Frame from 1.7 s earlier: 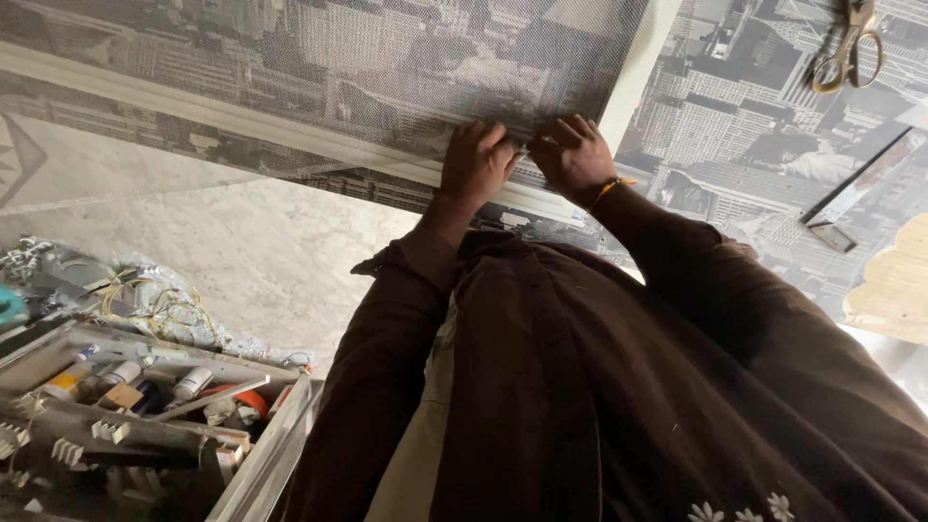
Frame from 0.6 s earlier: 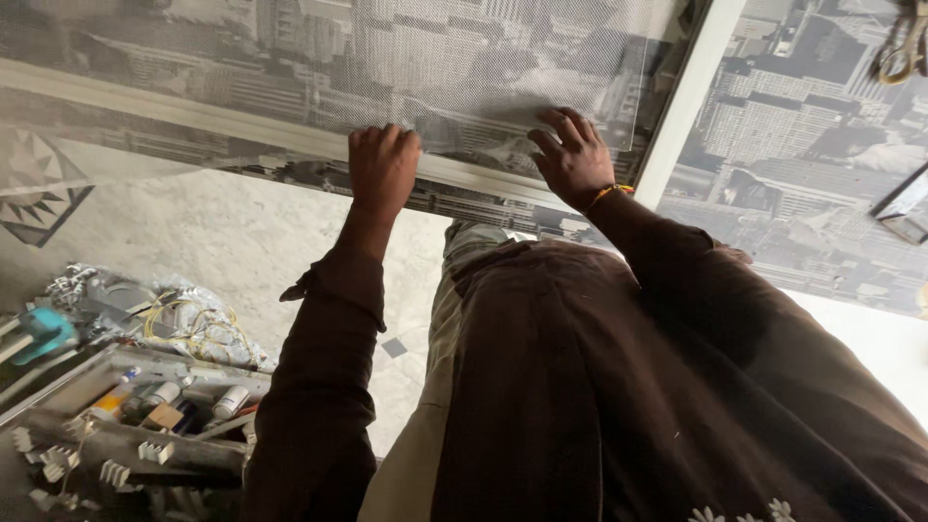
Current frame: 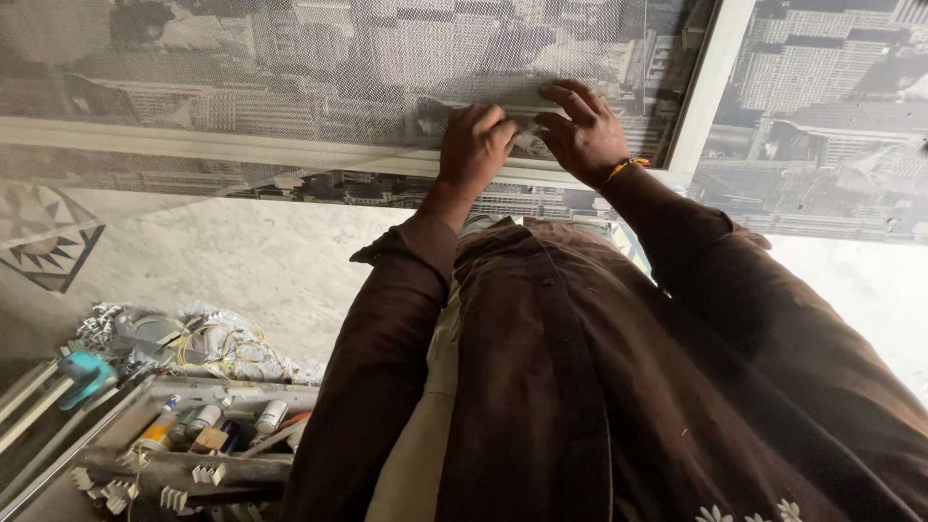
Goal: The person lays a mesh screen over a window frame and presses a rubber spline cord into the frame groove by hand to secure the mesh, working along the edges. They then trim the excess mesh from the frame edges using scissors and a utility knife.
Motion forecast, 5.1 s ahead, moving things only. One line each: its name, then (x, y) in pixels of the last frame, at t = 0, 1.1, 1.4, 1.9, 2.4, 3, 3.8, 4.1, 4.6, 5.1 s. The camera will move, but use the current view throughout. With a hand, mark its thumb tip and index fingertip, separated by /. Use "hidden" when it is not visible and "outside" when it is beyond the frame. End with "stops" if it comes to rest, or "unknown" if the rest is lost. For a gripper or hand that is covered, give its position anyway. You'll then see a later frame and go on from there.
gray mesh screen sheet: (319, 84) (308, 73) (320, 75) (317, 72) (325, 67) (333, 72) (344, 67) (348, 60) (335, 59) (298, 49)
left hand: (518, 136)/(512, 130) (517, 124)/(515, 117) (537, 134)/(540, 124) (549, 121)/(541, 108) (580, 121)/(568, 118) (594, 113)/(595, 111) (617, 109)/(614, 101) (636, 96)/(615, 89) (587, 121)/(570, 95) (321, 220)/(288, 176)
right hand: (539, 132)/(540, 122) (546, 133)/(553, 115) (559, 131)/(563, 123) (565, 123)/(564, 107) (589, 121)/(584, 117) (612, 117)/(614, 107) (636, 105)/(636, 100) (636, 84)/(636, 89) (641, 77)/(646, 75) (630, 75)/(638, 74)

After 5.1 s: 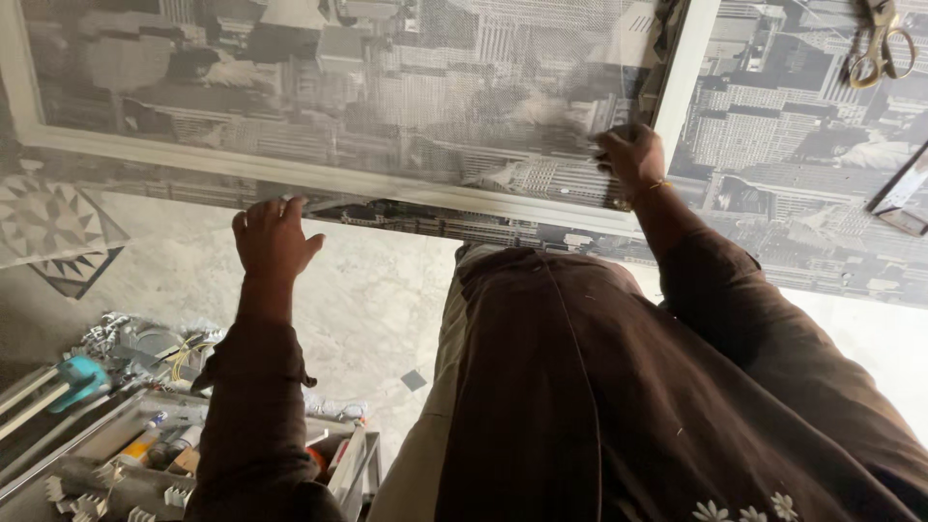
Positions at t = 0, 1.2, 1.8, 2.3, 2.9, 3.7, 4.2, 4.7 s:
gray mesh screen sheet: (319, 94) (326, 51) (321, 5) (400, 68) (204, 81) (321, 96) (324, 51) (323, 48)
left hand: (323, 238)/(298, 197) (471, 111)/(454, 77) outside outside outside (193, 155)/(209, 160) (341, 165)/(343, 159) (388, 193)/(390, 199)
right hand: (598, 133)/(606, 132) (499, 63)/(486, 63) outside (605, 32)/(606, 35) (538, 86)/(542, 83) unknown

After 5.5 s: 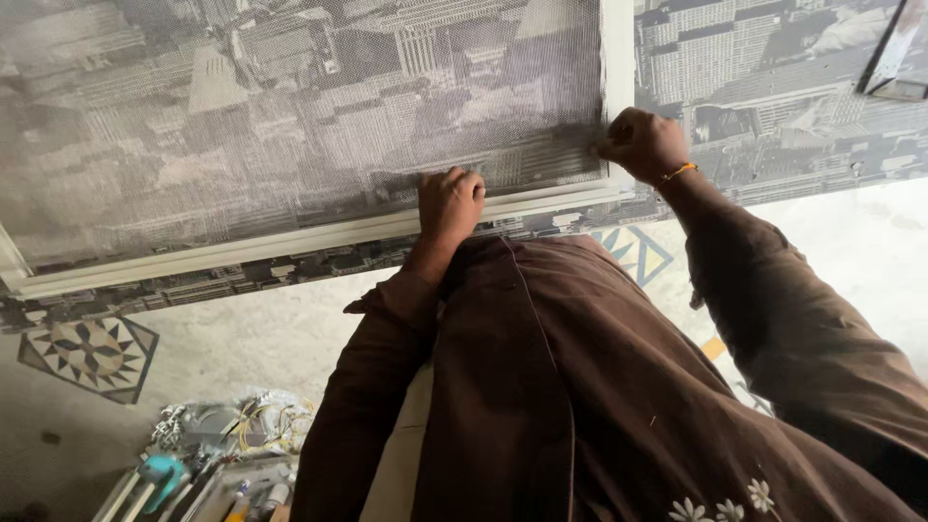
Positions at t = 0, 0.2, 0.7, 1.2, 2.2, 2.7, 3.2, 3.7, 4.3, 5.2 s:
gray mesh screen sheet: (304, 116) (306, 117) (312, 126) (308, 126) (304, 118) (303, 126) (308, 128) (302, 119) (319, 114) (354, 162)
metal try square: (893, 52) (893, 52) (893, 52) (893, 52) (893, 52) (893, 52) (893, 52) (893, 52) (906, 47) (626, 104)
left hand: (481, 189)/(477, 189) (482, 188)/(477, 189) (496, 185)/(490, 186) (494, 183)/(491, 185) (502, 184)/(498, 187) (529, 214)/(521, 187) (519, 202)/(519, 184) (532, 205)/(530, 179) (529, 213)/(529, 180) (544, 220)/(518, 184)
right hand: (594, 148)/(612, 137) (591, 151)/(613, 140) (602, 156)/(616, 146) (593, 155)/(602, 154) (544, 215)/(551, 175) (547, 216)/(546, 182) (543, 214)/(539, 180) (555, 209)/(553, 180) (864, 73)/(917, 17) (692, 64)/(695, 65)

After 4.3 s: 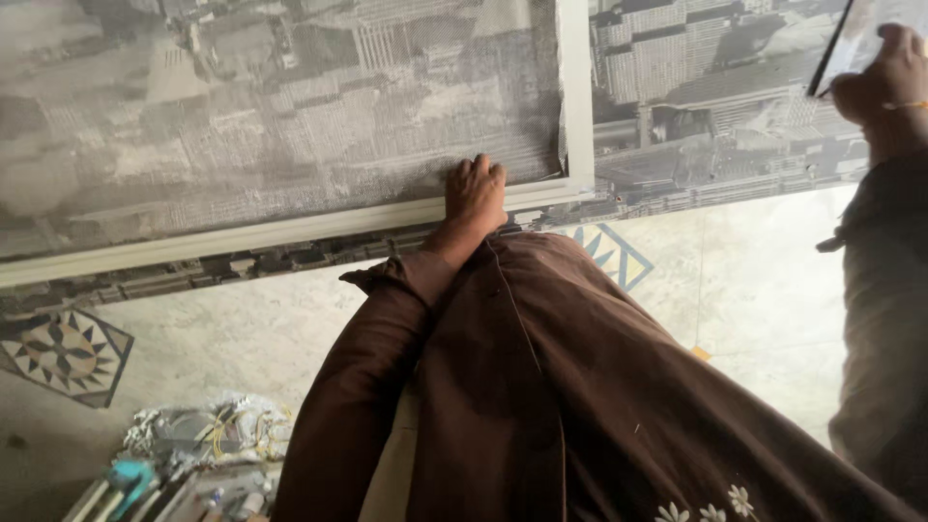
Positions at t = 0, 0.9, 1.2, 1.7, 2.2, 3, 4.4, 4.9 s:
gray mesh screen sheet: (283, 109) (319, 157) (417, 168) (445, 156) (444, 157) (447, 150) (511, 101) (493, 100)
metal try square: (847, 46) (583, 99) (552, 121) (547, 119) (551, 125) (553, 128) (435, 151) (508, 267)
left hand: (497, 212)/(496, 178) (510, 218)/(482, 180) (552, 205)/(526, 181) (558, 200)/(532, 184) (558, 204)/(532, 185) (540, 197)/(528, 189) (351, 197)/(324, 214) (356, 196)/(324, 218)
right hand: (812, 73)/(858, 19) (642, 60)/(646, 62) (559, 90)/(564, 70) (544, 90)/(548, 72) (550, 103)/(555, 90) (555, 105)/(557, 89) (441, 144)/(449, 134) (483, 210)/(489, 208)

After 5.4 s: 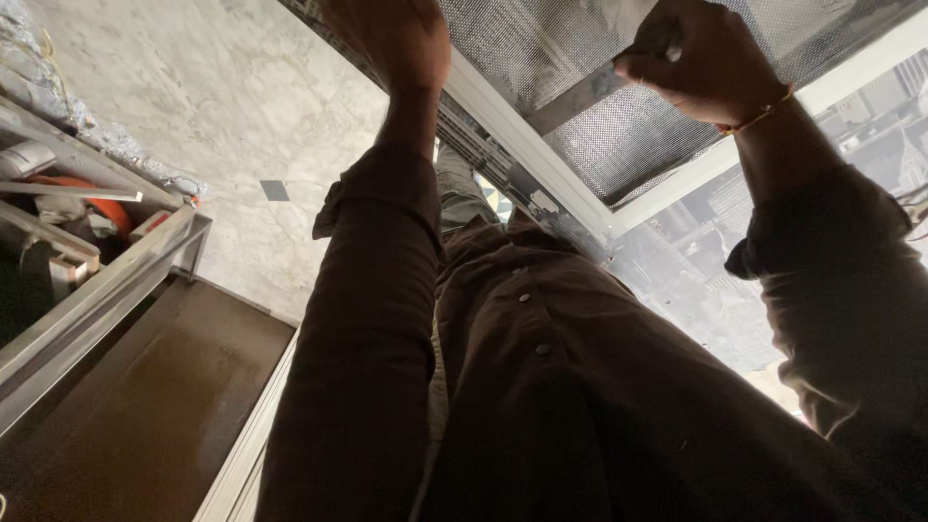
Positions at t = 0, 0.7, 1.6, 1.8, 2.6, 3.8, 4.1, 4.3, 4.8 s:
gray mesh screen sheet: (639, 60) (645, 49) (634, 39) (624, 54) hidden outside (709, 0) outside hidden
metal try square: (584, 93) (580, 144) (641, 123) (628, 136) outside outside (499, 8) (508, 2) (596, 25)
right hand: (634, 80)/(653, 74) (610, 124)/(629, 118) (687, 115)/(710, 100) (668, 129)/(685, 115) outside outside outside (520, 3)/outside (655, 15)/(686, 7)

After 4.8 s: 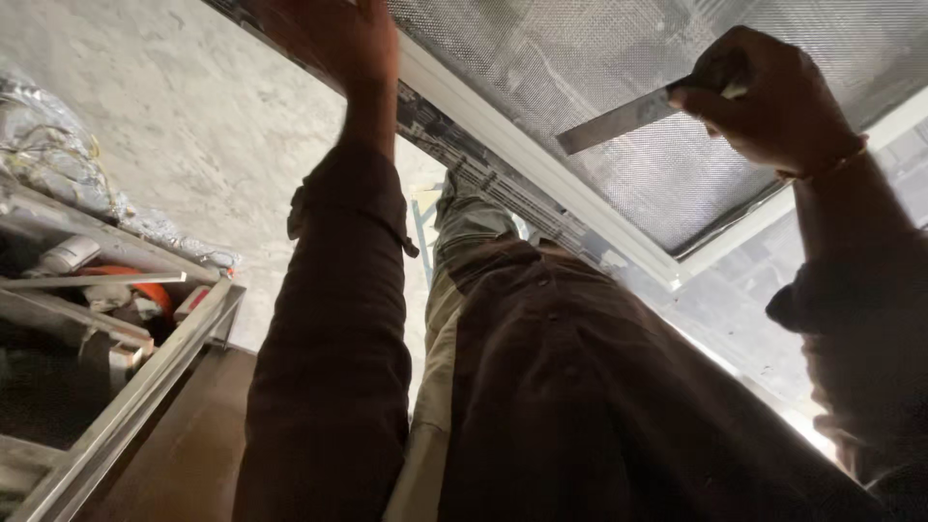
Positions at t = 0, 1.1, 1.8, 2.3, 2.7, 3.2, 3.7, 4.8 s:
gray mesh screen sheet: hidden (588, 87) (575, 81) (563, 60) (584, 58) (592, 29) (592, 29) (506, 13)
metal try square: (626, 117) (606, 139) (611, 165) (623, 181) (642, 193) (661, 142) outside outside
right hand: (676, 109)/(700, 100) (643, 125)/(660, 106) (630, 164)/(648, 147) (648, 182)/(665, 164) (660, 189)/(675, 173) (706, 133)/(721, 123) outside outside

